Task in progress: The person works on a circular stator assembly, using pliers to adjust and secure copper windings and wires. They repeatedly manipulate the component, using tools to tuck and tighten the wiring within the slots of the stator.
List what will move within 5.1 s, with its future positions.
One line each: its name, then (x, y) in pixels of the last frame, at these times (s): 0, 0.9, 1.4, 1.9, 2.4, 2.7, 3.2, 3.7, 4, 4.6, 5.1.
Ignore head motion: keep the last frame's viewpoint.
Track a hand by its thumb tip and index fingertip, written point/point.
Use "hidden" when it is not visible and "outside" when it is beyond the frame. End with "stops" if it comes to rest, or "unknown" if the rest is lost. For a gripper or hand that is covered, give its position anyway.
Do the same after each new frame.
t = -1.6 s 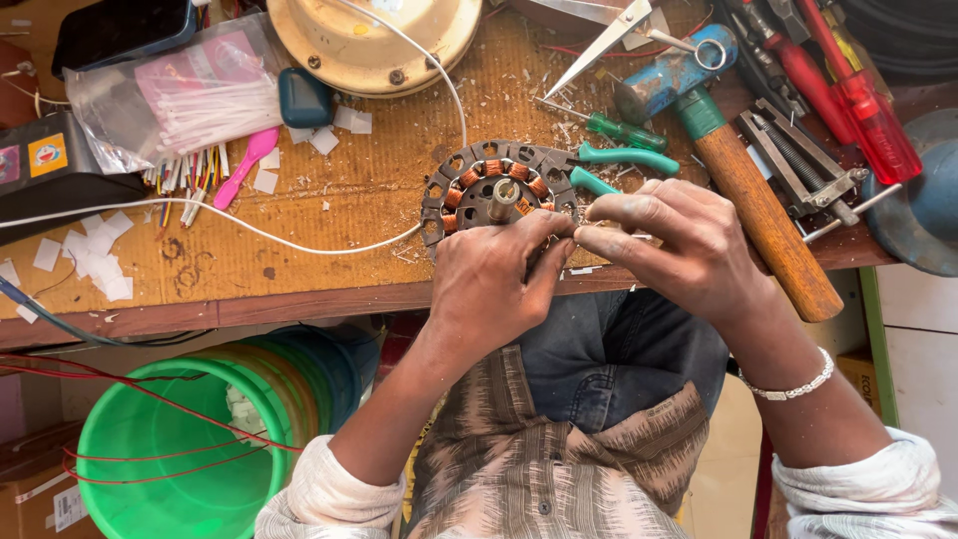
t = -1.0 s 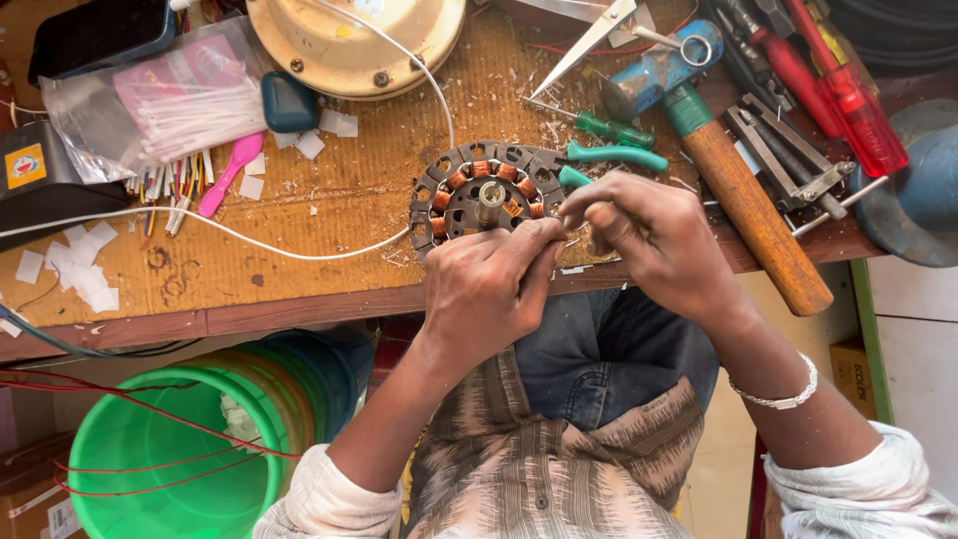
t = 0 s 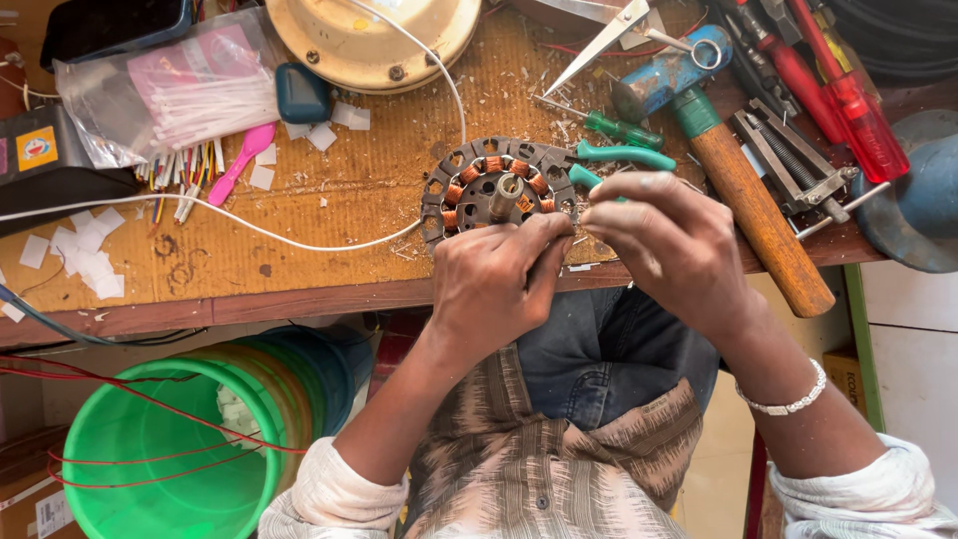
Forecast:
right hand: (596, 230)/(597, 216) (604, 245)/(591, 229) (608, 208)/(596, 218) (598, 246)/(582, 232) (587, 235)/(593, 198) (596, 255)/(589, 238) (599, 226)/(605, 198) (594, 228)/(586, 238) (587, 235)/(590, 219) (589, 218)/(583, 261) (613, 250)/(589, 233)

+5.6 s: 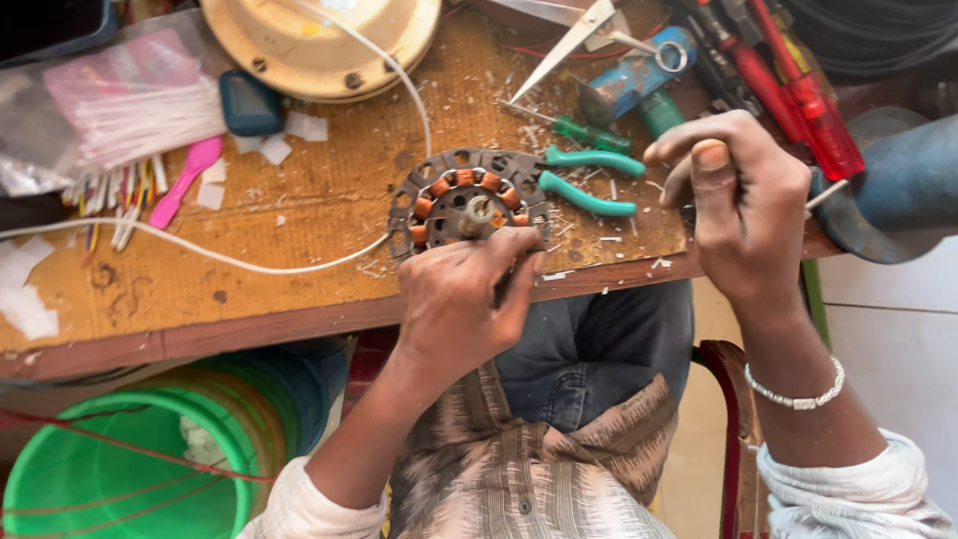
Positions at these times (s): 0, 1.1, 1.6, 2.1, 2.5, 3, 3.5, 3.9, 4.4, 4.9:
silver metal scissors: (597, 13) (742, 259) (598, 288) (573, 299) (575, 302) (569, 298) (595, 292) (634, 138) (573, 146) (573, 146)
left hand: (537, 260)/(533, 240) (551, 233)/(545, 216) (556, 235)/(551, 220) (562, 237)/(551, 224) (560, 240)/(550, 225) (557, 249)/(555, 228) (547, 242)/(546, 229) (557, 237)/(557, 215) (374, 274)/(373, 266) (512, 262)/(515, 167)
right hand: (704, 153)/(676, 162) (741, 276)/(721, 274) (598, 313)/(612, 252) (584, 338)/(594, 283) (590, 342)/(598, 287) (587, 338)/(594, 282) (613, 313)/(613, 260) (718, 102)/(710, 76) (782, 234)/(764, 223) (725, 356)/(713, 347)

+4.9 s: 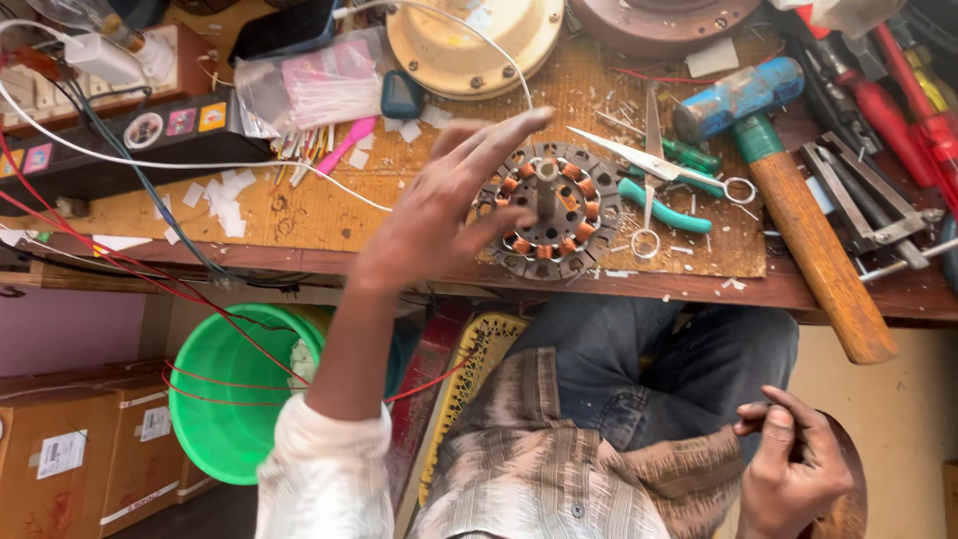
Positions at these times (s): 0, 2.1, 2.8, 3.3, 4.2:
small white insulation paper piece: (358, 159) (341, 196) (487, 356) (496, 385) (482, 359)
left hand: (526, 213)/(532, 126) (379, 254)/(333, 201) (474, 357)/(467, 354) (489, 382)/(487, 374) (482, 367)/(472, 359)
right hand: (780, 405)/(769, 393) (783, 403)/(775, 395) (504, 369)/(509, 337) (516, 389)/(512, 378) (487, 357)/(492, 345)

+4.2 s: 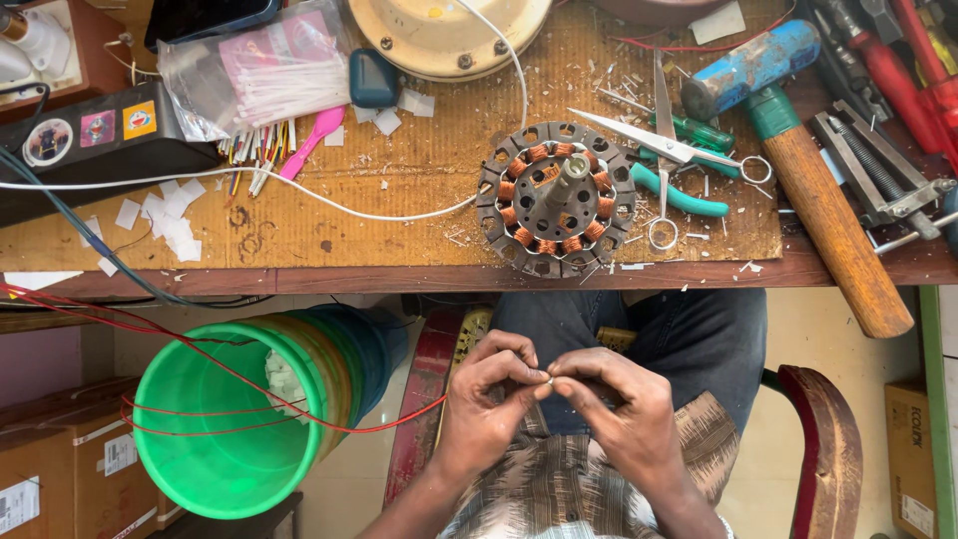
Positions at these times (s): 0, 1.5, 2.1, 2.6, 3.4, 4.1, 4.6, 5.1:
circular stator with copper windings: (555, 199) (555, 199) (589, 205) (592, 207) (589, 219) (565, 208) (567, 212) (530, 208)
small white insulation paper piece: (548, 382) (652, 484) (709, 406) (713, 375) (728, 374) (716, 388) (683, 326) (582, 237)
left hand: (549, 391)/(538, 384) (601, 423)/(598, 369) (606, 261)/(608, 246) (566, 233)/(562, 155) (601, 190)/(557, 187) (630, 235)/(598, 203) (508, 295)/(505, 296) (509, 351)/(491, 345)
right hand: (557, 382)/(559, 367) (680, 461)/(651, 461) (732, 405)/(703, 397) (735, 370)/(712, 365) (749, 370)/(733, 366) (734, 386)/(718, 383) (700, 312)/(698, 310) (597, 235)/(595, 229)

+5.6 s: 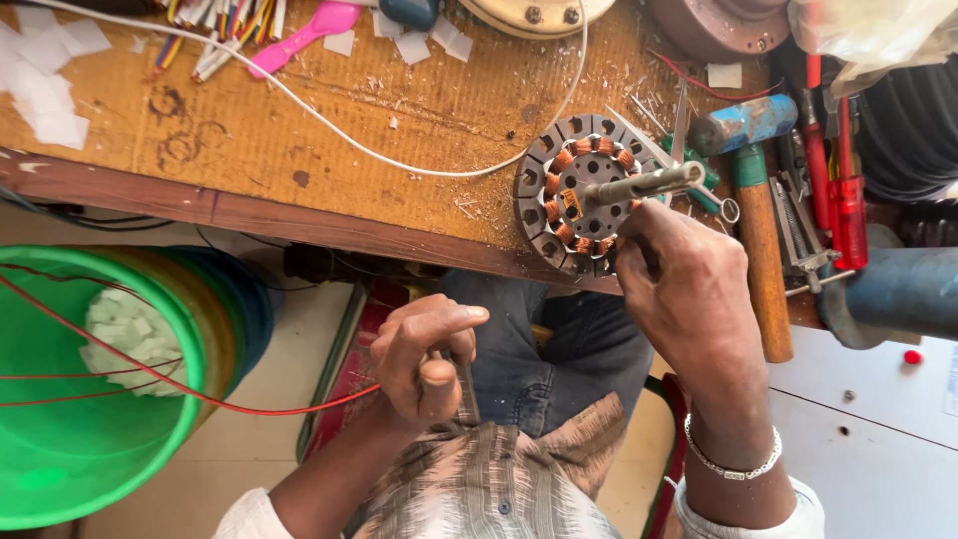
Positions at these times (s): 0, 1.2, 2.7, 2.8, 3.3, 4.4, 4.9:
circular stator with copper windings: (590, 195) (581, 199) (586, 202) (587, 211) (569, 212) (591, 216) (550, 156)
left hand: (442, 373)/(476, 312) (434, 388)/(459, 301) (579, 285)/(595, 274) (560, 288)/(573, 275) (531, 296)/(540, 287) (621, 235)/(612, 144) (525, 26)/(552, 60)
right hand: (626, 241)/(629, 233) (626, 246)/(630, 239) (615, 229)/(620, 214) (615, 244)/(615, 227) (603, 248)/(611, 227) (730, 249)/(672, 232) (799, 315)/(725, 288)

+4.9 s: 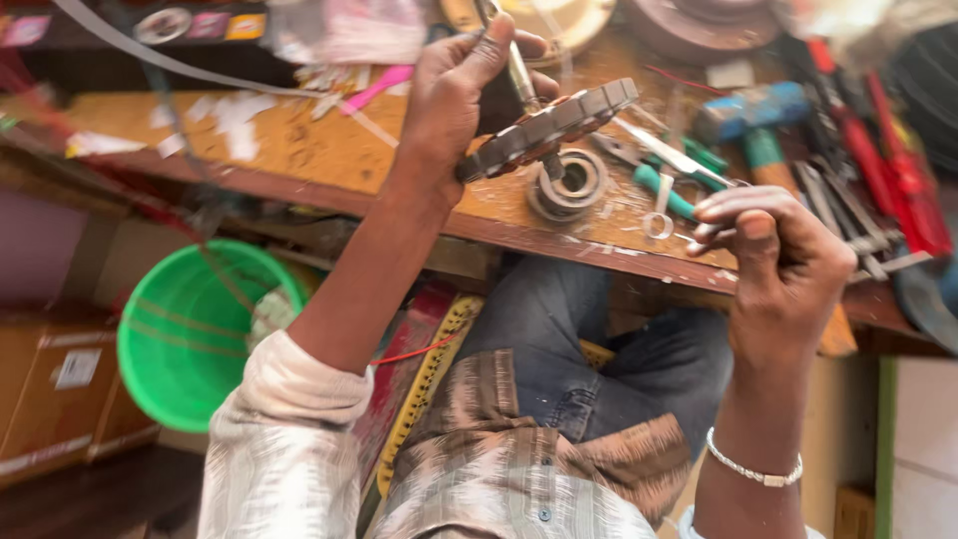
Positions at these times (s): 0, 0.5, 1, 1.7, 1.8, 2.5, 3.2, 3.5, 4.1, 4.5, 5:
circular stator with copper windings: (548, 130) (498, 205) (496, 206) (495, 183) (495, 176) (525, 176) (530, 185) (523, 181) (534, 187) (531, 179) (522, 186)
small white insulation paper piece: hidden hidden hidden hidden hidden hidden (567, 148) (570, 168) hidden hidden hidden
left hand: (498, 22)/(533, 51) (500, 120)/(521, 138) (535, 132)/(546, 159) (560, 45)/(561, 82) (528, 11)/(541, 40) (564, 275)/(505, 118) (560, 284)/(508, 127) (551, 281)/(494, 117) (533, 208)/(531, 183) (526, 180)/(531, 168) (540, 248)/(512, 163)
right hand: (756, 216)/(713, 223) (629, 159)/(620, 160) (537, 200)/(531, 183) (504, 226)/(528, 156) (508, 218)/(536, 150) (575, 178)/(575, 169) (572, 186)/(573, 182) (567, 187)/(570, 180) (580, 176)/(580, 170) (581, 187)/(574, 163) (562, 197)/(564, 177)

